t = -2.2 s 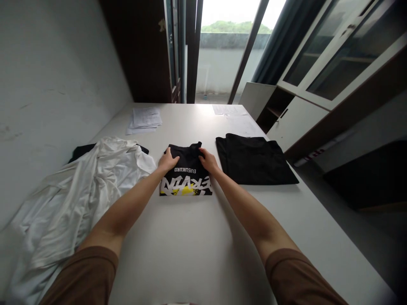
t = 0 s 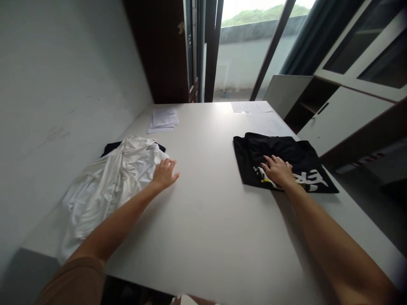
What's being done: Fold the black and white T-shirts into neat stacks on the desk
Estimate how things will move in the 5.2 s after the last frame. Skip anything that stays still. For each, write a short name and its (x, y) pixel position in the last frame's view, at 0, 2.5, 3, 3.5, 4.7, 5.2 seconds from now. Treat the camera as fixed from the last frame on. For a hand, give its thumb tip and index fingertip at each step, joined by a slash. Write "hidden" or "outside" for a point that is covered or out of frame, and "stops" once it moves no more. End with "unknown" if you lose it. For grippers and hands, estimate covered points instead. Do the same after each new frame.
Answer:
cream-white T-shirt: (118, 176) (215, 198) (207, 202) (200, 194) (201, 187) (200, 185)
left hand: (180, 173)/(178, 163) (218, 216)/(213, 217) (221, 164)/(217, 164) (183, 155)/(186, 154) (175, 151)/(170, 145) (162, 146)/(162, 149)
right hand: (263, 163)/(264, 157) (213, 164)/(212, 164) unknown

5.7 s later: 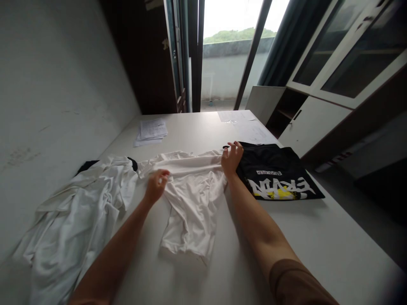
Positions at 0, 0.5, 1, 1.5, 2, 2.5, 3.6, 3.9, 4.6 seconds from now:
cream-white T-shirt: (190, 199) (189, 200) (187, 199) (187, 199) (181, 203) (181, 203) (195, 222) (192, 222) (189, 222)
left hand: (163, 178)/(165, 176) (175, 209)/(169, 206) (172, 204)/(172, 209) (170, 214)/(168, 219) (148, 202)/(144, 203) (216, 248)/(216, 246) (176, 261)/(171, 260) (163, 259)/(154, 267) (122, 227)/(118, 235)
right hand: (227, 150)/(228, 145) (204, 162)/(203, 160) (201, 166)/(200, 157) (201, 166)/(200, 159) (200, 166)/(200, 159) (193, 170)/(194, 160) (193, 159)/(194, 152) (194, 158)/(196, 151) (212, 153)/(211, 153)

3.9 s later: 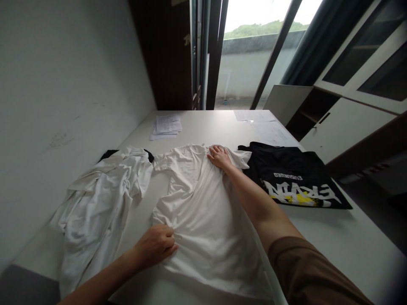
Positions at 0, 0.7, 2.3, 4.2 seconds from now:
left hand: (175, 246)/(167, 251) (141, 211)/(136, 218) unknown
right hand: (208, 155)/(210, 148) (227, 151)/(226, 152) (249, 154)/(251, 156) (200, 152)/(200, 153)

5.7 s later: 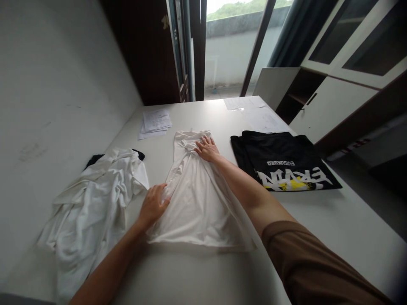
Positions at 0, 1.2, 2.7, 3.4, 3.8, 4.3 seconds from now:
cream-white T-shirt: (194, 193) (198, 190) (199, 186) (193, 185) stops
left hand: (167, 196)/(167, 186) (197, 207)/(194, 211) (203, 164)/(203, 155) (197, 162)/(201, 153) (189, 158)/(195, 153) (209, 202)/(212, 190)
right hand: (195, 149)/(196, 142) (182, 174)/(178, 168) (238, 211)/(231, 213) (196, 226)/(186, 220) (186, 222)/(180, 216) (204, 163)/(202, 157)

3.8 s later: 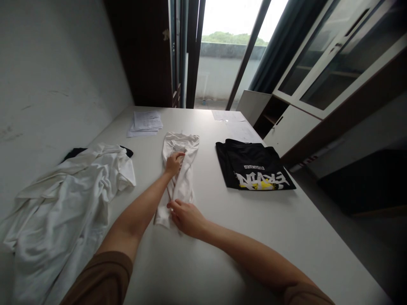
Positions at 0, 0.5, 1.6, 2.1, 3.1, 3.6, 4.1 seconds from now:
cream-white T-shirt: (180, 181) (180, 182) (179, 180) (178, 190) (177, 169) stops
left hand: (179, 157)/(184, 154) (195, 197)/(198, 187) (160, 217)/(165, 220) (166, 222)/(158, 232) unknown
right hand: (173, 214)/(168, 209) (192, 163)/(190, 157) (196, 221)/(187, 213) (203, 232)/(201, 234) (189, 148)/(189, 154) (189, 147)/(191, 148) (190, 149)/(188, 145)

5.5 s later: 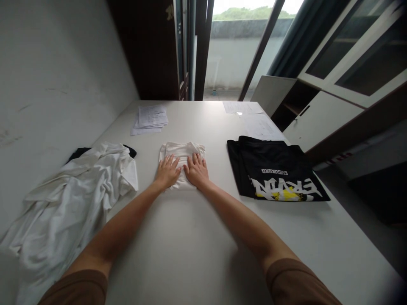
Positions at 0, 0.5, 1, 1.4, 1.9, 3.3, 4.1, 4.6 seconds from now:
cream-white T-shirt: (182, 166) (181, 166) (186, 166) (243, 180) (282, 168) (276, 171) stops
white T-shirt: (74, 202) (74, 202) (74, 202) (74, 202) (74, 202) (66, 208) (146, 210) (158, 207)
left hand: (181, 167)/(181, 158) (171, 155)/(163, 147) (184, 147)/(180, 145) (226, 157)/(225, 155) (260, 149)/(249, 138) (136, 159)/(136, 163) (155, 145)/(159, 145) (150, 145)/(152, 148)
right hand: (185, 165)/(188, 157) (197, 153)/(206, 149) (200, 151)/(201, 148) (265, 161)/(267, 149) unknown

